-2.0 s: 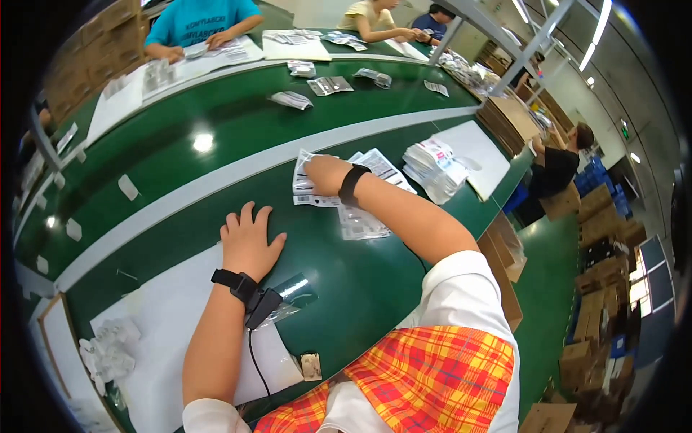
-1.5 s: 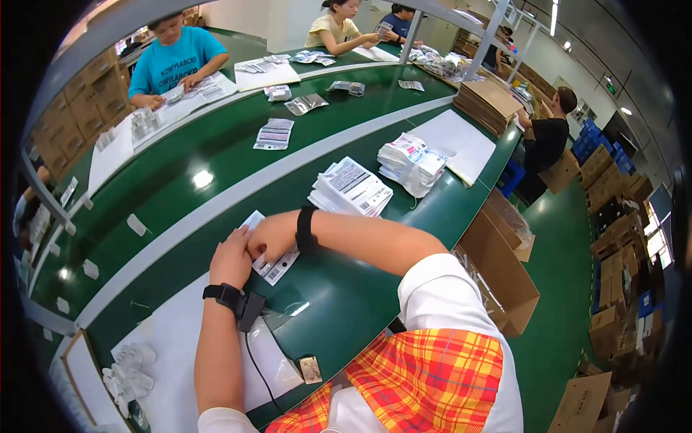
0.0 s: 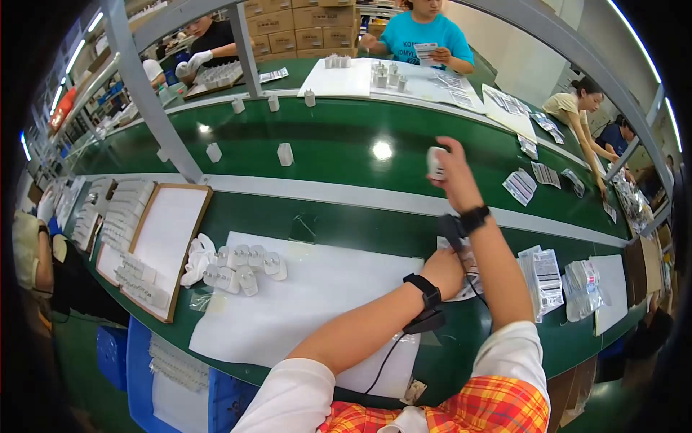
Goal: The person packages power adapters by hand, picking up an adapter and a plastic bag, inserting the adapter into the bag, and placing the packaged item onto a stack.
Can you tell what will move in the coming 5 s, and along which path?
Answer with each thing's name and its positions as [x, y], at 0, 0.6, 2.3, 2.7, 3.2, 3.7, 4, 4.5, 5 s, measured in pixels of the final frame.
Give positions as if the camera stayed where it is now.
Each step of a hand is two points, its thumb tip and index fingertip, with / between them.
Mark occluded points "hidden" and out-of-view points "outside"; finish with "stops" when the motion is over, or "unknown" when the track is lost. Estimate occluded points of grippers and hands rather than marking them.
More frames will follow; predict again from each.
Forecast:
printed plastic bag: [465, 271] [443, 246] [458, 266] [462, 263] [458, 254] [459, 259] [457, 255] [458, 256] [454, 265]
white power adapter: [436, 162] [470, 294] hidden hidden hidden hidden hidden hidden hidden
left hand: [465, 275]/[470, 263] [459, 266]/[464, 255] [440, 263]/[443, 264] [447, 282]/[458, 280] [441, 272]/[454, 268] [436, 273]/[460, 267] [435, 270]/[459, 264] [437, 274]/[461, 263] [450, 281]/[455, 267]
right hand: [434, 157]/[436, 143] [461, 297]/[474, 268] [481, 272]/[474, 265] [455, 295]/[452, 289] [452, 289]/[450, 285] [445, 293]/[442, 290] [447, 289]/[443, 285] [458, 298]/[457, 298] [514, 426]/[518, 430]

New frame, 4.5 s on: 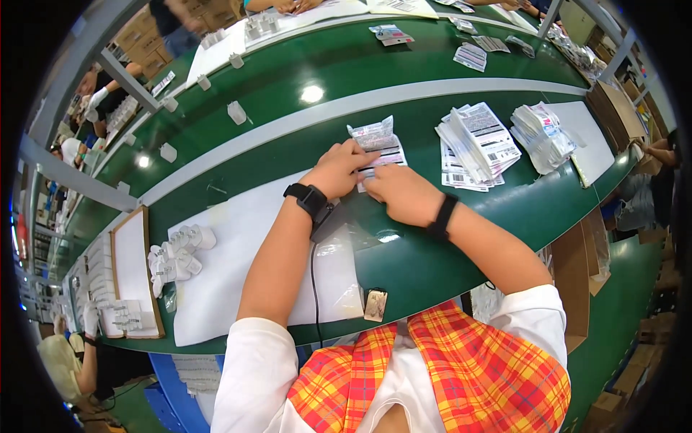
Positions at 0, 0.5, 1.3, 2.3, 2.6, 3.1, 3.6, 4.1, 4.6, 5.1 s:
printed plastic bag: [377, 150] [380, 157] [373, 123] [409, 41] stops
printed plastic bag: hidden hidden hidden [378, 165] [352, 161] [381, 165] [374, 165] [354, 154] [363, 150] [387, 116]
white power adapter: [237, 111] [237, 111] [237, 111] [237, 111] [237, 111] [237, 111] [305, 57] [364, 189] hidden hidden
left hand: [359, 176]/[379, 155] [372, 177]/[372, 161] [371, 168]/[350, 135] [346, 140]/[352, 124] [350, 170]/[356, 147] [378, 188]/[373, 148] [372, 180]/[371, 151] [362, 162]/[366, 140] [361, 165]/[367, 132] [376, 133]/[371, 127]
right hand: [387, 191]/[385, 192] [541, 307]/[547, 309] [387, 121]/[372, 89] [381, 169]/[373, 164] [373, 194]/[359, 184] [343, 124]/[335, 116] [316, 60]/[320, 48] [383, 193]/[375, 156] [387, 163]/[387, 152] [417, 125]/[410, 112]

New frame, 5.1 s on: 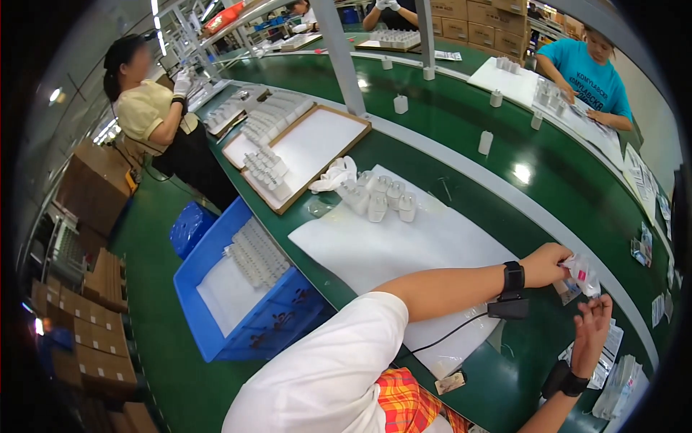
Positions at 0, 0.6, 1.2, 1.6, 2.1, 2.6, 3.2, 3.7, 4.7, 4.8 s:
printed plastic bag: [578, 277] [581, 281] [571, 294] [571, 310] [572, 317] [577, 312] [608, 218] stops
printed plastic bag: hidden hidden hidden hidden hidden hidden hidden [594, 343] [546, 303] [543, 302]
left hand: [571, 286]/[569, 277] [565, 275]/[565, 274] [537, 311]/[552, 310] [533, 309]/[547, 309] [535, 314]/[546, 308] [533, 318]/[549, 295] [541, 301]/[556, 273] [554, 278]/[565, 268] [535, 310]/[552, 295] [536, 311]/[552, 297]
right hand: [591, 309]/[595, 295] [584, 299]/[582, 294] [539, 326]/[542, 322] [550, 368]/[552, 368] outside [566, 323]/[588, 290] [615, 291]/[623, 269] [598, 349]/[604, 338] [557, 298]/[556, 280] [558, 222]/[562, 206]

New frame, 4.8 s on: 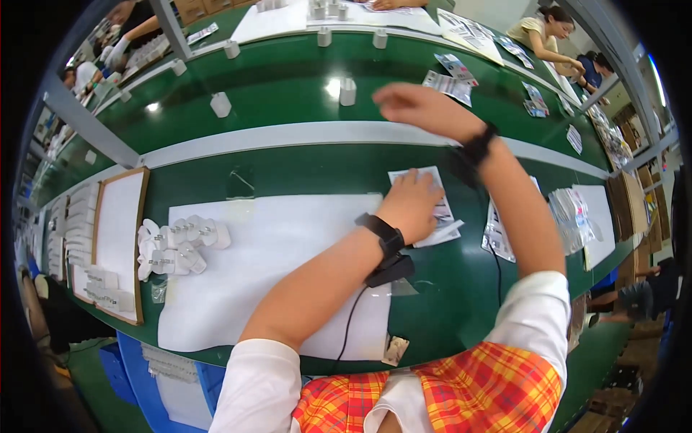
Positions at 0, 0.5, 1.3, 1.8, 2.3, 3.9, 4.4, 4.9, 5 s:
printed plastic bag: [428, 206] [428, 195] [448, 191] [499, 209] [479, 192] [463, 206] [461, 202] [445, 75] [448, 76]
white power adapter: [347, 92] [429, 89] hidden hidden [469, 220] hidden hidden hidden hidden
left hand: [427, 219]/[435, 193] [428, 213]/[438, 192] [422, 204]/[433, 181] [444, 189]/[441, 169] [436, 167]/[435, 167] [421, 216]/[428, 203] [420, 222]/[421, 189] [428, 220]/[423, 177] [427, 219]/[421, 176]
right hand: [391, 124]/[386, 103] [429, 95]/[431, 80] [433, 216]/[443, 195] [492, 194]/[486, 182] [466, 182]/[455, 185] [482, 368]/[495, 365] [479, 212]/[491, 165] [467, 116]/[469, 87] [488, 135]/[486, 110]

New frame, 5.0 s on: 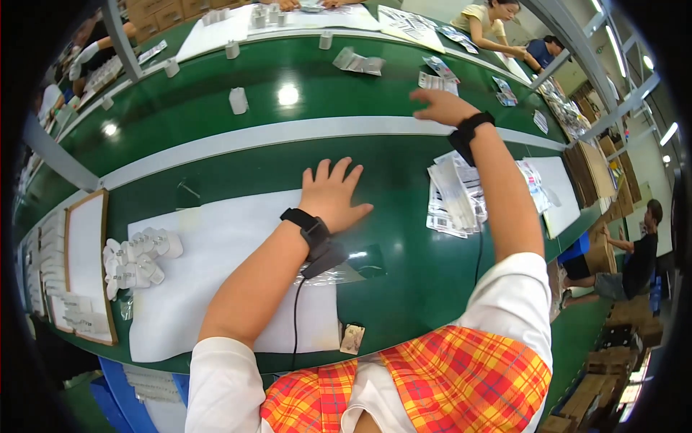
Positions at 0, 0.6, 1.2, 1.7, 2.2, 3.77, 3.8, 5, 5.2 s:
printed plastic bag: hidden [418, 172] [363, 182] [370, 181] [353, 178] [334, 168] [335, 167] [387, 165] [380, 170]
white power adapter: [238, 101] [238, 101] [238, 101] [238, 101] [286, 76] [379, 177] [379, 180] [383, 193] [384, 195]
left hand: [366, 207]/[356, 166] [361, 169]/[364, 146] [350, 200]/[355, 174] [364, 197]/[362, 173] [362, 202]/[361, 191] [346, 177]/[357, 160] [347, 176]/[355, 158] [381, 177]/[378, 159] [376, 171]/[370, 161]
right hand: [422, 119]/[418, 95] [433, 173]/[434, 167] [397, 236]/[369, 221] [334, 134]/[322, 121] [300, 60]/[291, 57] [366, 195]/[378, 164] [366, 197]/[377, 166] [421, 174]/[421, 163] [408, 171]/[402, 165]

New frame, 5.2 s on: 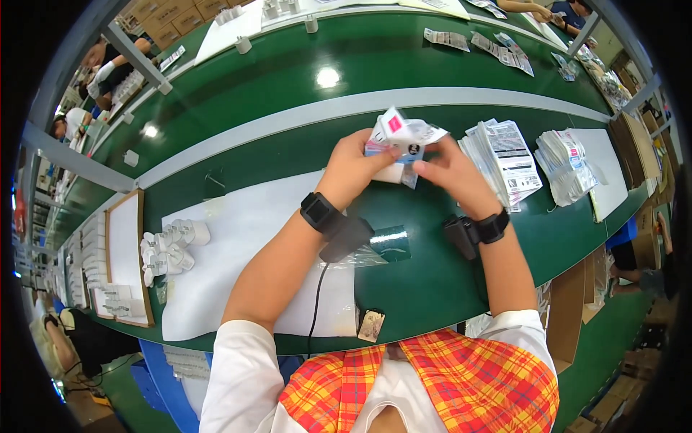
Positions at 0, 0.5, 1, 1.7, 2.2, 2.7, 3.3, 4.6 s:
printed plastic bag: [401, 145] [407, 132] [399, 149] [404, 158] [412, 156] [401, 154] [365, 47] [399, 47]
left hand: [397, 146]/[393, 136] [375, 140]/[380, 134] [382, 176]/[397, 161] [386, 182]/[398, 168] [389, 177]/[399, 159] [391, 188]/[389, 161] [392, 172]/[381, 140] [414, 200]/[416, 154]
right hand: [430, 144]/[425, 139] [432, 140]/[422, 135] [399, 187]/[398, 182] [595, 242]/[594, 238] [515, 326]/[521, 325] [537, 182]/[537, 158] [435, 77]/[429, 56] [450, 237]/[433, 207]

